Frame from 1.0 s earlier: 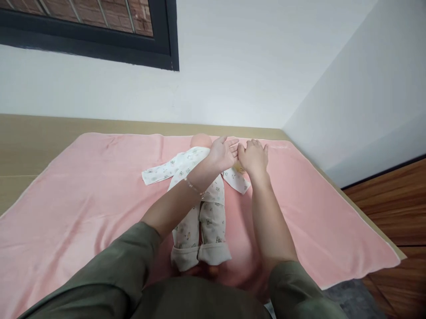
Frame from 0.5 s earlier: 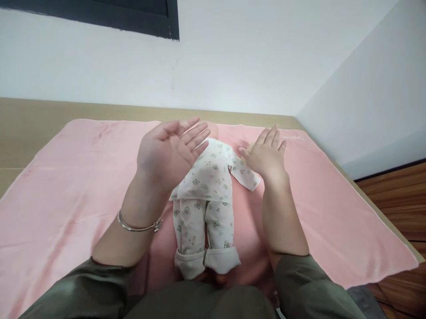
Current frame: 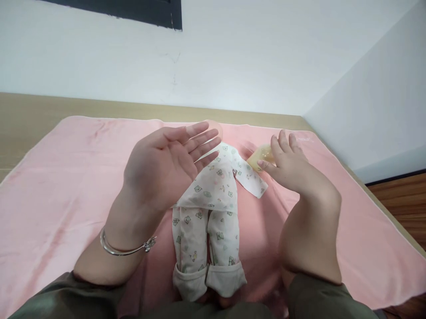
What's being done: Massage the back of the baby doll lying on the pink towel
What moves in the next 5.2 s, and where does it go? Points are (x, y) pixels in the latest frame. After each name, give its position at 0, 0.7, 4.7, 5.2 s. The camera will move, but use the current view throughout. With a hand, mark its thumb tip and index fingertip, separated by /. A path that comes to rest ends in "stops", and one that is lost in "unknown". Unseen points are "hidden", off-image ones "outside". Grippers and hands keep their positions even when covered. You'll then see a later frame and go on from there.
left hand: (184, 128)/(201, 121) (201, 142)/(213, 130) (196, 131)/(199, 121) (201, 150)/(205, 146)
right hand: (259, 159)/(272, 137) (251, 155)/(270, 135) (205, 190)/(188, 166) (208, 165)/(200, 148)

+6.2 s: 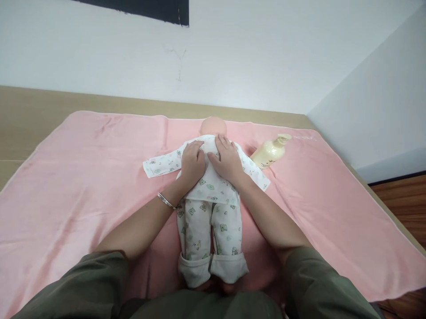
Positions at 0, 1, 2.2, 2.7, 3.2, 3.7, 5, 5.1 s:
left hand: (200, 150)/(205, 143) (198, 150)/(203, 142) (203, 149)/(202, 140) (208, 153)/(205, 143) (212, 155)/(208, 145) (210, 152)/(205, 143) (206, 150)/(200, 139) (206, 150)/(200, 140)
right hand: (210, 151)/(214, 138) (206, 161)/(201, 148) (211, 155)/(219, 144) (214, 150)/(220, 141) (218, 146)/(220, 142) (215, 149)/(220, 139) stops

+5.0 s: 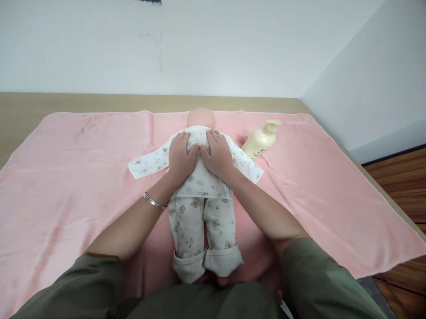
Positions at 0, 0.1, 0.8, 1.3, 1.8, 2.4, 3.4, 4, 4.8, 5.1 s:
left hand: (195, 144)/(189, 133) (195, 144)/(189, 133) (193, 145)/(192, 132) (197, 149)/(197, 135) (201, 151)/(196, 137) (200, 149)/(197, 137) (197, 147)/(193, 134) (193, 143)/(191, 134) (198, 147)/(198, 143) (195, 145)/(197, 135)
right hand: (202, 145)/(207, 130) (202, 144)/(207, 130) (200, 149)/(206, 136) (204, 143)/(213, 133) (206, 142)/(206, 134) (205, 141)/(209, 130) (206, 139)/(210, 128) (204, 145)/(207, 139) (203, 141)/(208, 131) (201, 147)/(203, 137)

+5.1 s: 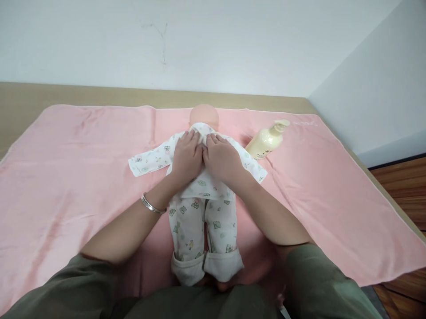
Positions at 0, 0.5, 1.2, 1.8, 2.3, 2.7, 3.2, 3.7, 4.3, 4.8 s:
left hand: (198, 143)/(199, 133) (202, 147)/(201, 141) (196, 141)/(196, 131) (197, 142)/(198, 133) (197, 141)/(198, 132) (193, 142)/(196, 132) (199, 150)/(201, 134) (205, 153)/(207, 136) (198, 146)/(198, 135) unknown
right hand: (204, 146)/(206, 135) (209, 137)/(208, 132) (204, 141)/(208, 126) (204, 141)/(208, 129) (205, 146)/(205, 137) (201, 145)/(207, 134) (206, 141)/(211, 130) (213, 135)/(211, 130) (205, 144)/(206, 136) (206, 146)/(210, 136)

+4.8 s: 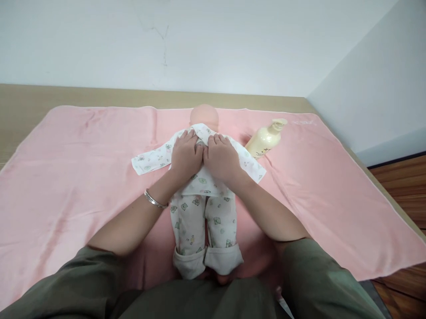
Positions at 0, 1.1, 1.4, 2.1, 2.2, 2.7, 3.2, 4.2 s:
right hand: (207, 145)/(210, 135) (206, 139)/(203, 125) (206, 141)/(202, 129) (210, 137)/(205, 124) (207, 141)/(203, 128) (204, 143)/(200, 131) (278, 91)/(281, 67) (264, 110)/(262, 111)

